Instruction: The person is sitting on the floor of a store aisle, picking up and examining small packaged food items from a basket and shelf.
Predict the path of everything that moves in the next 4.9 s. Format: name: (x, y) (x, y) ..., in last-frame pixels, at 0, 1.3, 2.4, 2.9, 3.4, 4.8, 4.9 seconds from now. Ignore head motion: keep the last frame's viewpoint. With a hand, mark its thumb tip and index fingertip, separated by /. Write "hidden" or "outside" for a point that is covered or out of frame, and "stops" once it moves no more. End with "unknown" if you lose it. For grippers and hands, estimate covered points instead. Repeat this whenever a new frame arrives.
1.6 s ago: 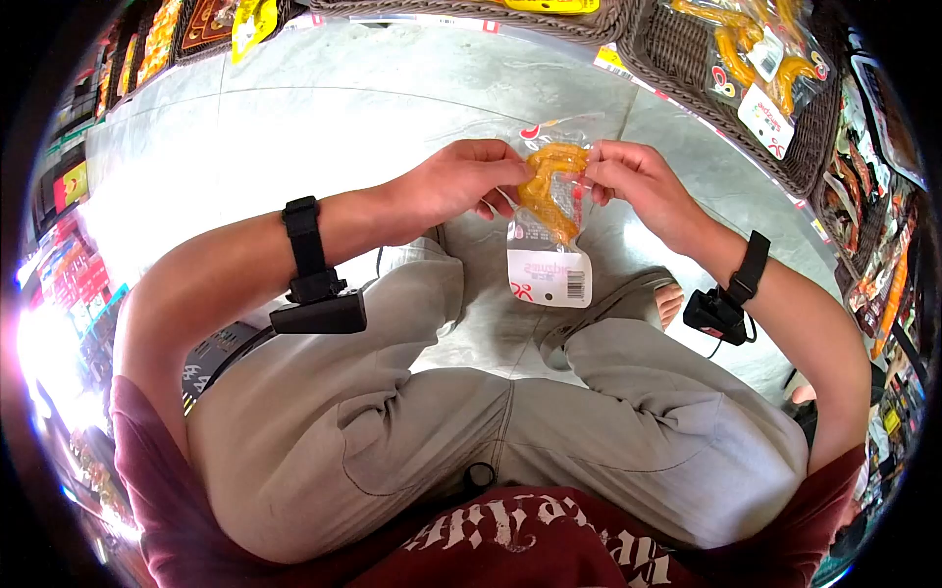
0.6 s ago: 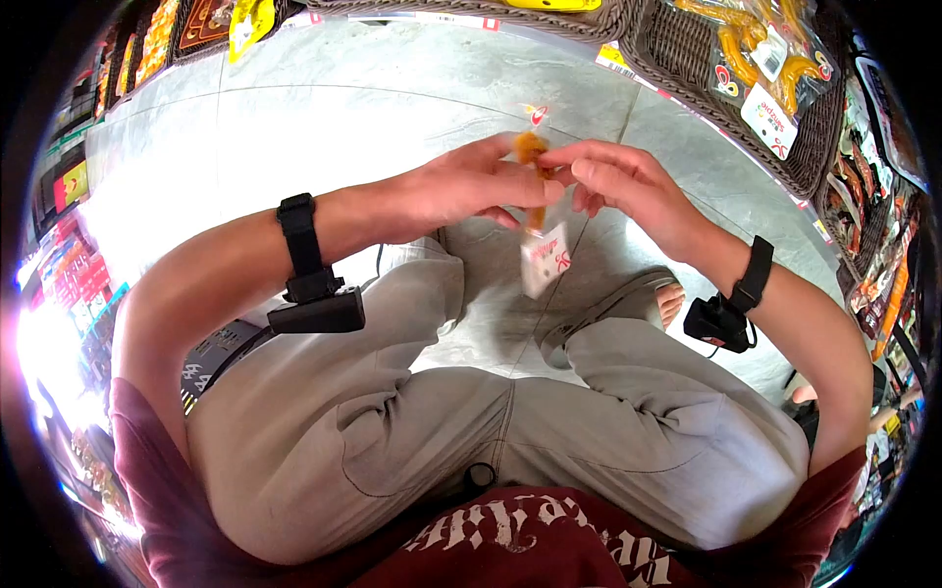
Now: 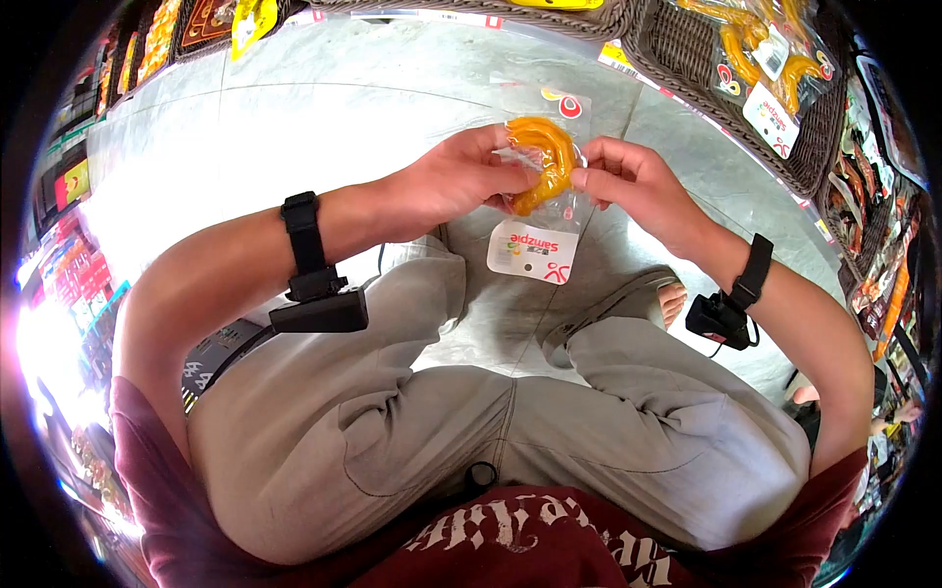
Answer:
clear chicken foot packet with white label: (540, 173) (533, 200) (530, 197) (552, 157) (556, 159) (559, 168) (559, 167)
left hand: (536, 174)/(544, 157) (544, 191)/(547, 192) (540, 187)/(547, 186) (541, 199)/(549, 191) (543, 203)/(543, 214) (542, 204)/(542, 202) (544, 205)/(543, 204)
right hand: (572, 177)/(569, 179) (563, 213)/(563, 208) (563, 210)/(564, 208) (573, 166)/(573, 175) (570, 168)/(572, 176) (565, 180)/(557, 185) (566, 177)/(559, 182)

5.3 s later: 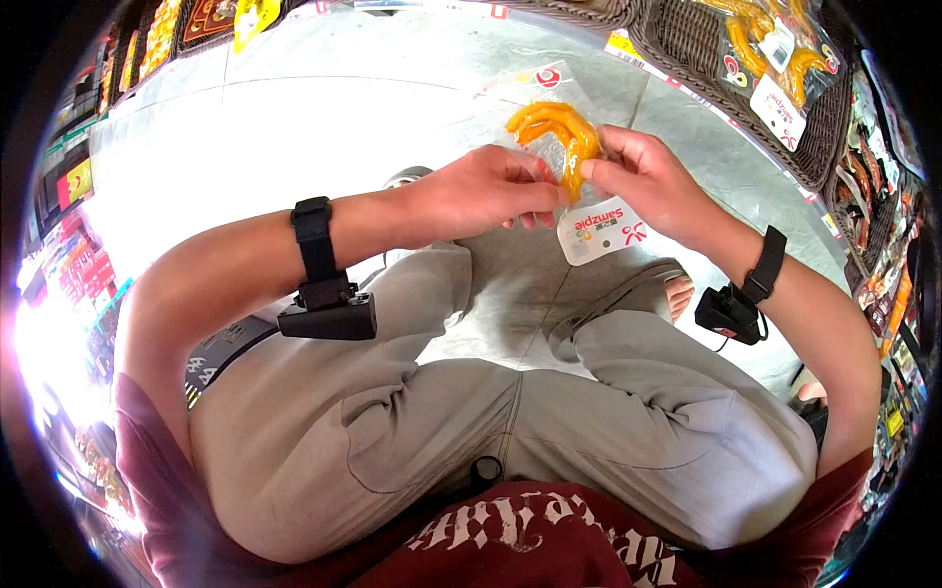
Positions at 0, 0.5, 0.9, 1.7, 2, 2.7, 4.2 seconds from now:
clear chicken foot packet with white label: (570, 157) (556, 130) (552, 130) (552, 132) (555, 133) (555, 132) (575, 174)
left hand: (562, 202)/(551, 216) (552, 174)/(545, 194) (548, 173)/(544, 193) (550, 183)/(544, 196) (552, 187)/(550, 197) stops
right hand: (578, 169)/(568, 173) (573, 172)/(565, 162) (575, 181)/(569, 166) (576, 182)/(567, 169) (576, 175)/(566, 174) (577, 173)/(568, 173) (592, 154)/(586, 162)

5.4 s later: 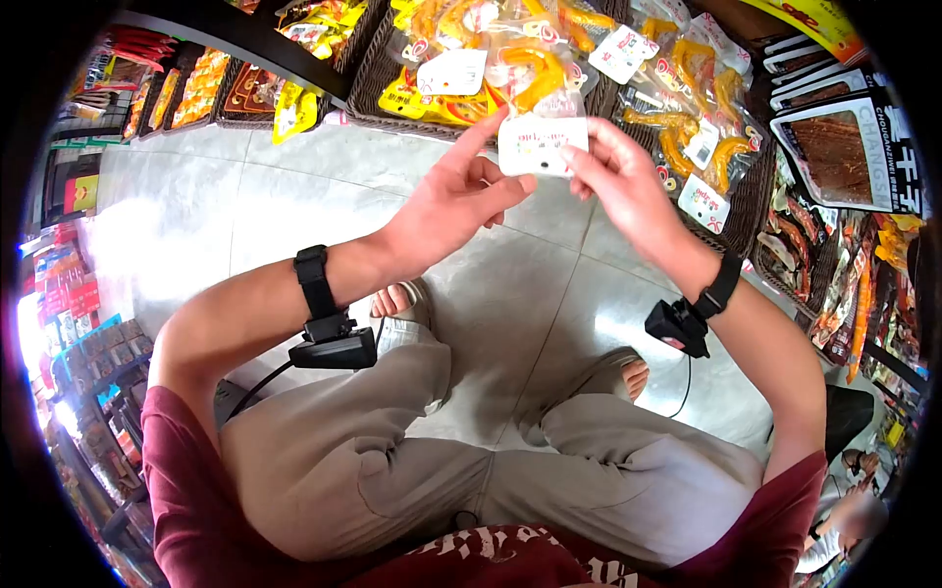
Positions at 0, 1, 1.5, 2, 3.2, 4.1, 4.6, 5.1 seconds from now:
clear chicken foot packet with white label: (540, 97) (551, 51) stops
clear chicken leg packet with folded label: (670, 126) (664, 119) (692, 118) (694, 101) (699, 208) (798, 342) (783, 328) (684, 578)
left hand: (524, 189)/(521, 142) (462, 204)/(475, 197) (275, 286)/(282, 286) (364, 435)/(366, 434) (406, 388)/(407, 380) (405, 405)/(408, 398) (395, 421)/(398, 415) (345, 402)/(350, 389)
right hand: (559, 166)/(550, 153) (662, 140)/(675, 101) (682, 137)/(698, 110) (694, 125)/(710, 110) (677, 226)/(686, 185) (776, 381)/(791, 353) (781, 363)/(805, 313) (561, 483)/(585, 379)

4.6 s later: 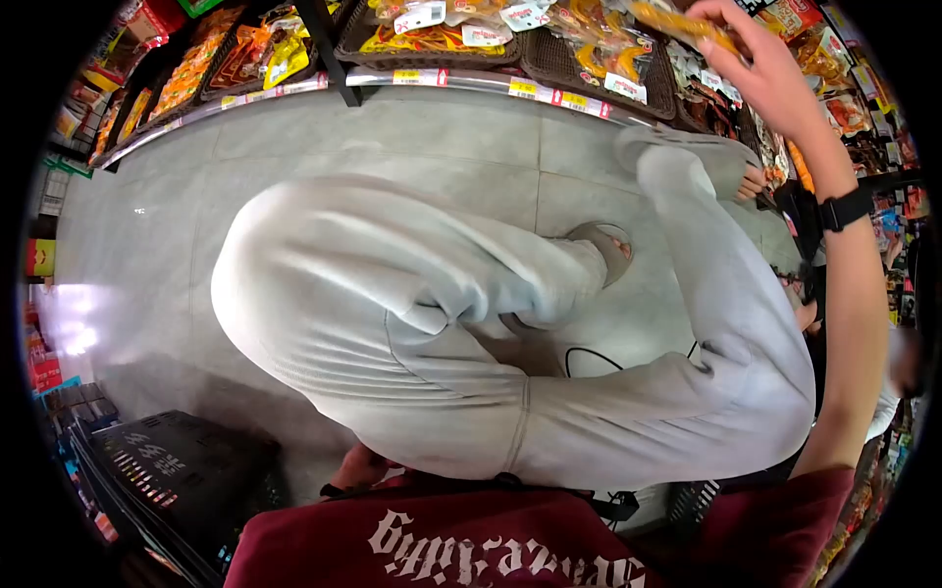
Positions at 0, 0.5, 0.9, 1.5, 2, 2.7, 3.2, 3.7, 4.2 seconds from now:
clear chicken leg packet with folded label: (680, 25) outside (553, 18) (551, 51) (543, 54) (545, 72) (553, 82) (540, 69) (563, 72)
left hand: (395, 431)/(396, 424) (333, 393)/(336, 377) (380, 31)/(374, 13) (516, 53)/(516, 71) (513, 65)/(514, 46) (509, 48)/(506, 71) (514, 67)/(514, 88) (491, 34)/(508, 60) (516, 47)/(525, 80)
right hand: (706, 58)/(696, 31) outside (603, 24)/(559, 27) (585, 67)/(574, 62) (576, 82)/(574, 57) (575, 71)/(575, 72) (582, 82)/(584, 80) (566, 94)/(569, 63) (587, 70)/(580, 66)

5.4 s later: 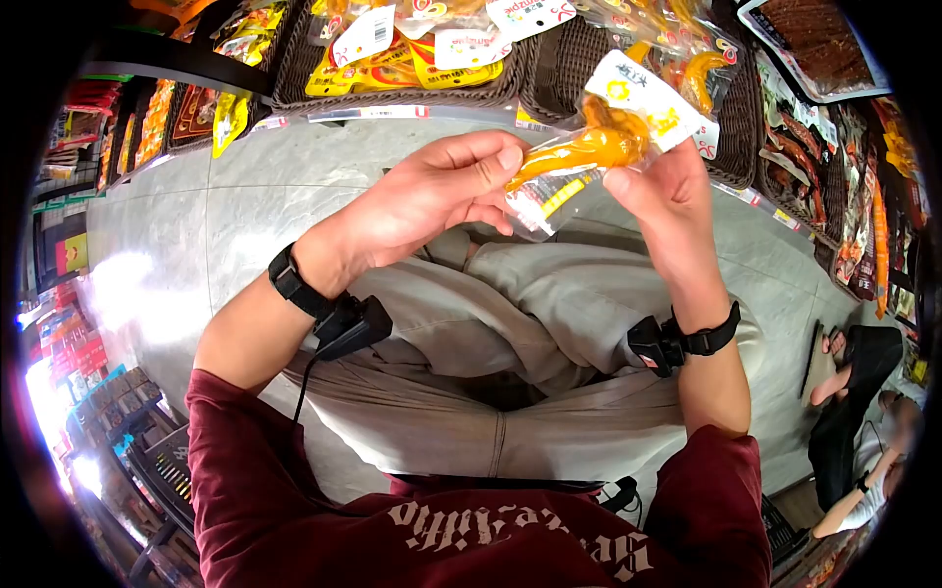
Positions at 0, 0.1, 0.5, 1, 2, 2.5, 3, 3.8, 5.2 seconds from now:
clear chicken leg packet with folded label: (596, 144) (583, 122) outside stops
clear chicken foot packet with white label: (701, 88) (701, 88) (699, 85) (676, 84) (673, 77) (526, 130) (569, 116) (538, 115) (541, 131)
left hand: (505, 154)/(537, 161) (496, 138)/(529, 144) (392, 52)/(392, 36) (439, 106)/(439, 66) (515, 187)/(526, 186) (529, 180)/(545, 173) (524, 163)/(522, 162) (525, 166)/(539, 148) (542, 185)/(558, 167)
right hand: (615, 162)/(626, 100) (608, 163)/(618, 118) (679, 121)/(690, 107) (672, 119)/(691, 97) (685, 114)/(695, 109) (575, 186)/(585, 153) (576, 187)/(580, 167) (571, 179)/(587, 144) (563, 192)/(566, 179)

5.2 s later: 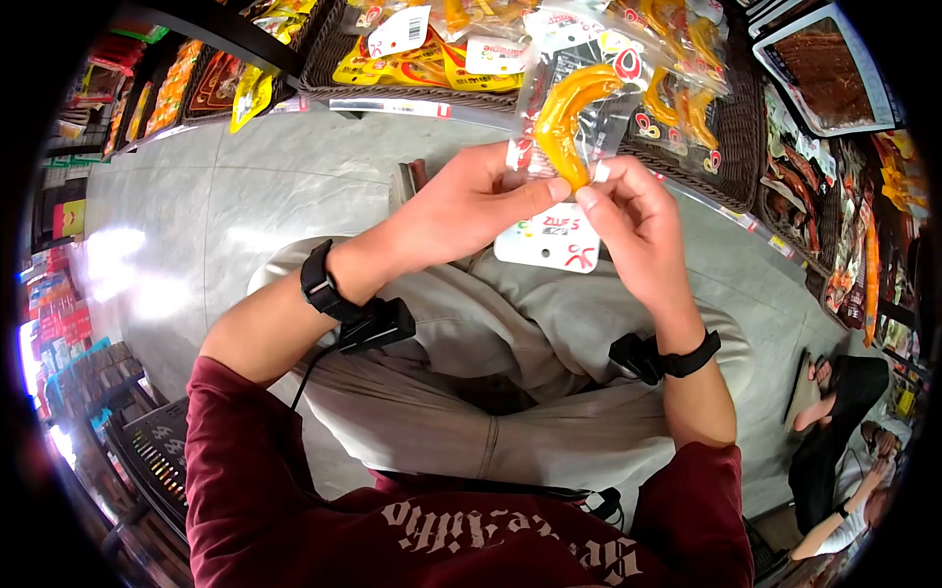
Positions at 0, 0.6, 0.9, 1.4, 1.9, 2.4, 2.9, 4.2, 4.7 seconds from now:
clear chicken foot packet with white label: (564, 140) (572, 123) (594, 124) (489, 17) (552, 59) stops
clear chicken foot packet with white label: (696, 113) (696, 113) (696, 113) (696, 113) (692, 114) (711, 90) (614, 168) (582, 131) (609, 158)
left hand: (560, 191)/(574, 176) (540, 185)/(558, 156) (546, 196)/(572, 147) (489, 75)/(459, 17) (494, 124)/(518, 68) (513, 139)/(537, 82) (547, 192)/(557, 147) (557, 209)/(564, 140) (554, 223)/(581, 160)
right hand: (577, 200)/(580, 188) (559, 212)/(565, 153) (572, 212)/(559, 147) (671, 136)/(676, 108) (669, 139)/(706, 114) (721, 126)/(726, 120) (666, 194)/(671, 123) (586, 192)/(592, 150) (626, 169)/(614, 147)

